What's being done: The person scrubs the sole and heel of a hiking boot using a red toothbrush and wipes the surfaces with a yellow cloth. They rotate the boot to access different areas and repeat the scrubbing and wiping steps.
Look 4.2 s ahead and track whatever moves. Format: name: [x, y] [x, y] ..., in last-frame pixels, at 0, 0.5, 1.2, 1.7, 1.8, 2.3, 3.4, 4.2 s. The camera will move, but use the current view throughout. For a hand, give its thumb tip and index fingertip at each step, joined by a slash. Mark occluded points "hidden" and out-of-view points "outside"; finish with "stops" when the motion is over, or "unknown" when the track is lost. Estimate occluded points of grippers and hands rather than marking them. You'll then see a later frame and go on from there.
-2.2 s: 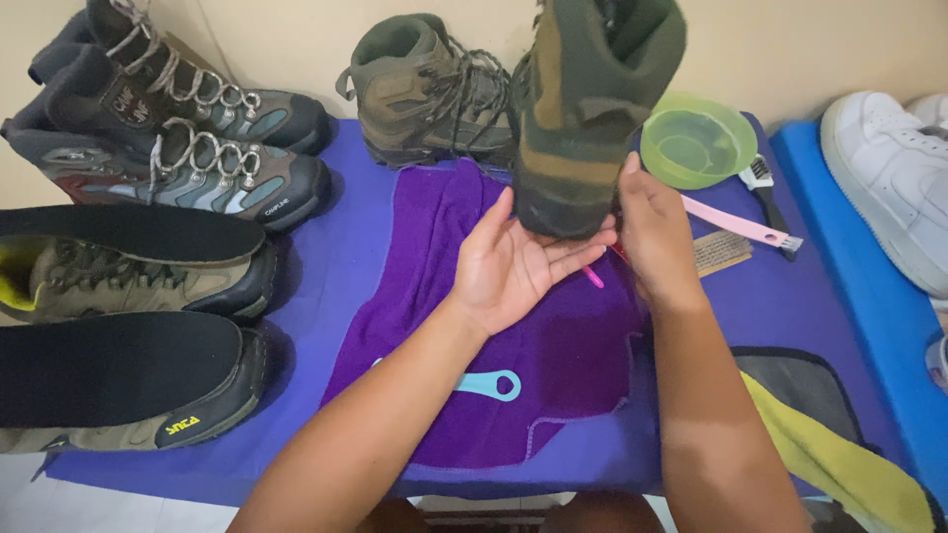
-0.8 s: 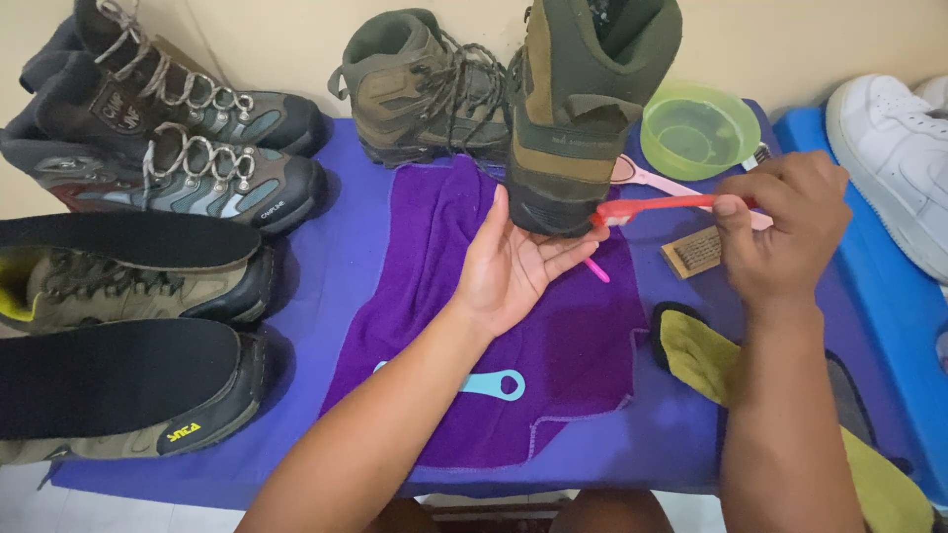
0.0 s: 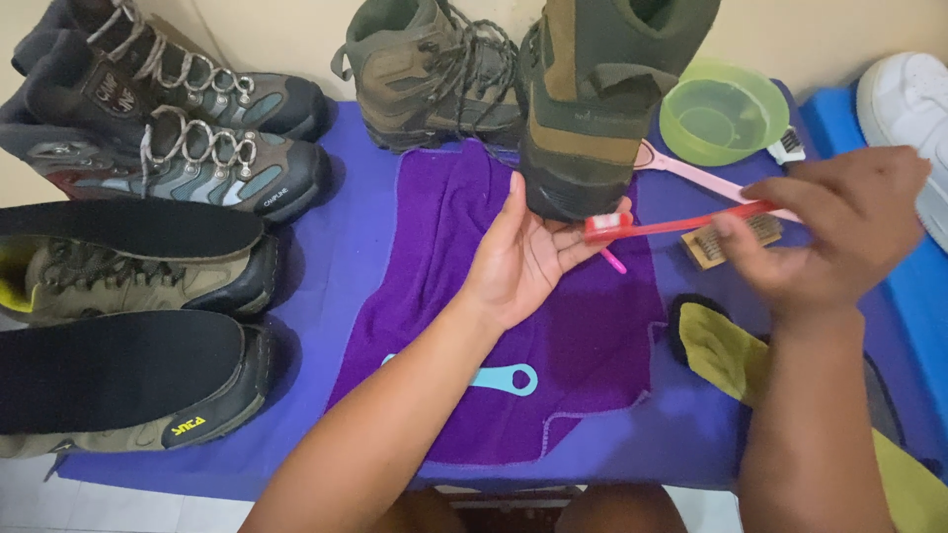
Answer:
olive and brown hiking boot: [601, 101] [608, 101] [597, 106] [592, 107] [582, 101] [546, 100] [574, 96] [576, 89]
red toothbrush: [693, 222] [693, 223] [676, 216] [709, 192] [705, 194] [690, 193] [659, 207] [785, 109]
left hand: [516, 175]/[598, 170] [522, 179]/[597, 172] [513, 177]/[597, 176] [501, 174]/[586, 172] [492, 174]/[586, 177] [466, 170]/[566, 167] [492, 173]/[576, 161] [495, 170]/[585, 166]
right hand: [711, 214]/[748, 190] [736, 206]/[764, 201] [690, 216]/[719, 195] [722, 198]/[753, 183] [729, 200]/[750, 188] [706, 201]/[728, 187] [671, 218]/[700, 204] [776, 185]/[800, 151]

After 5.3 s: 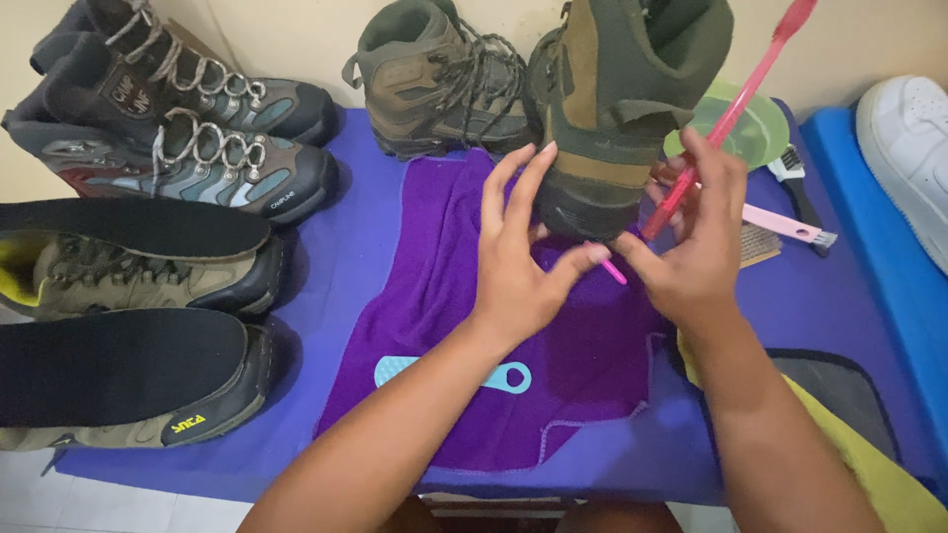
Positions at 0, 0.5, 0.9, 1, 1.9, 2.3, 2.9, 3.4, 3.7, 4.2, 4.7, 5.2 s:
red toothbrush: [726, 121] [884, 166] [783, 210] [727, 237] [707, 277] [720, 258] [740, 238] [727, 247] [776, 199] [780, 176] [657, 254] [649, 280]
left hand: [607, 250]/[551, 153] [598, 231]/[543, 153] [595, 233]/[533, 156] [594, 234]/[533, 156] [598, 237]/[539, 162] [597, 240]/[541, 163] [600, 238]/[539, 163] [602, 240]/[540, 163] [600, 239]/[537, 162] stops
right hand: [620, 229]/[681, 135] [892, 260]/[846, 217] [885, 206]/[869, 215] [754, 242]/[714, 235] [651, 254]/[643, 267] [686, 241]/[668, 251] [694, 223]/[679, 235] [685, 233]/[668, 243] [798, 188]/[774, 206] [757, 169]/[740, 187] [627, 246]/[677, 265] [715, 295]/[726, 272]

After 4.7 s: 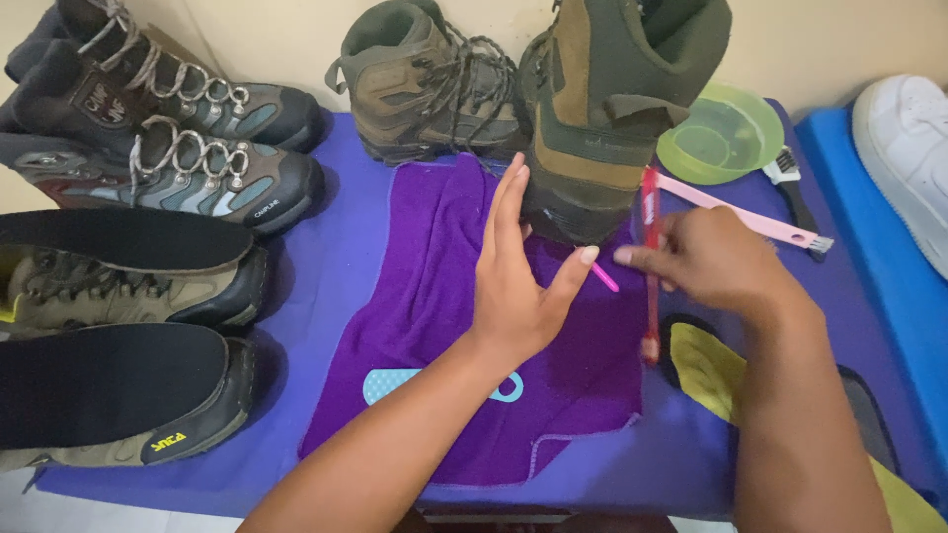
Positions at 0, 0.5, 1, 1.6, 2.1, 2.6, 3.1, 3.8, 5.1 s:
olive and brown hiking boot: [613, 116] [610, 118] [607, 123] [610, 119] [614, 118] [615, 115] [612, 113] [610, 112] [613, 95]
red toothbrush: [650, 264] [642, 292] stops
yellow and gray cloth: [717, 378] [717, 378] [765, 410] [798, 515] [639, 379] [618, 364] [608, 365] [610, 370] [588, 353]
left hand: [588, 248]/[523, 171] [585, 249]/[522, 172] [586, 249]/[523, 171] [586, 247]/[524, 169] [589, 246]/[527, 169] [587, 245]/[525, 168] [557, 236]/[520, 160] [564, 226]/[519, 160] [541, 225]/[493, 161]
right hand: [621, 253]/[672, 272] [711, 305]/[722, 280] [706, 366]/[733, 356] [738, 403]/[746, 393] [641, 351]/[675, 344] [645, 288]/[658, 265] [603, 289]/[575, 265] [624, 285]/[617, 264] [549, 262]/[518, 219]

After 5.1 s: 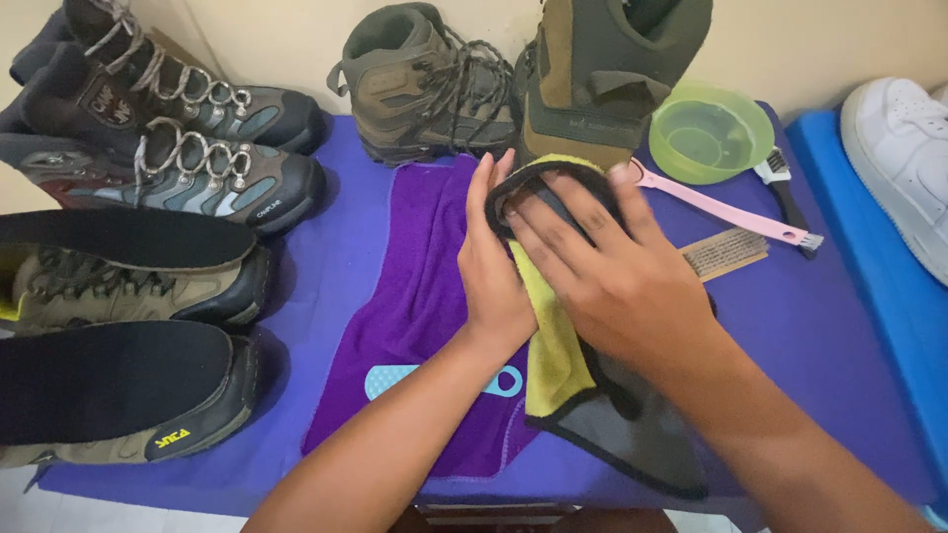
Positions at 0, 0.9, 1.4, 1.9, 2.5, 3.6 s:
olive and brown hiking boot: [604, 98] [604, 87] [599, 89] [598, 91] [600, 89] [721, 114]
yellow and gray cloth: [581, 341] [575, 343] [684, 363] [927, 436] [817, 394] [817, 394]
left hand: [536, 223]/[489, 162] [525, 224]/[503, 166] [553, 224]/[508, 162] [553, 224]/[512, 168] [549, 225]/[513, 170] [513, 200]/[504, 165]
right hand: [544, 259]/[513, 217] [562, 276]/[527, 231] [777, 307]/[771, 280] [872, 366]/[837, 326] [553, 212]/[647, 86] [660, 239]/[737, 188]

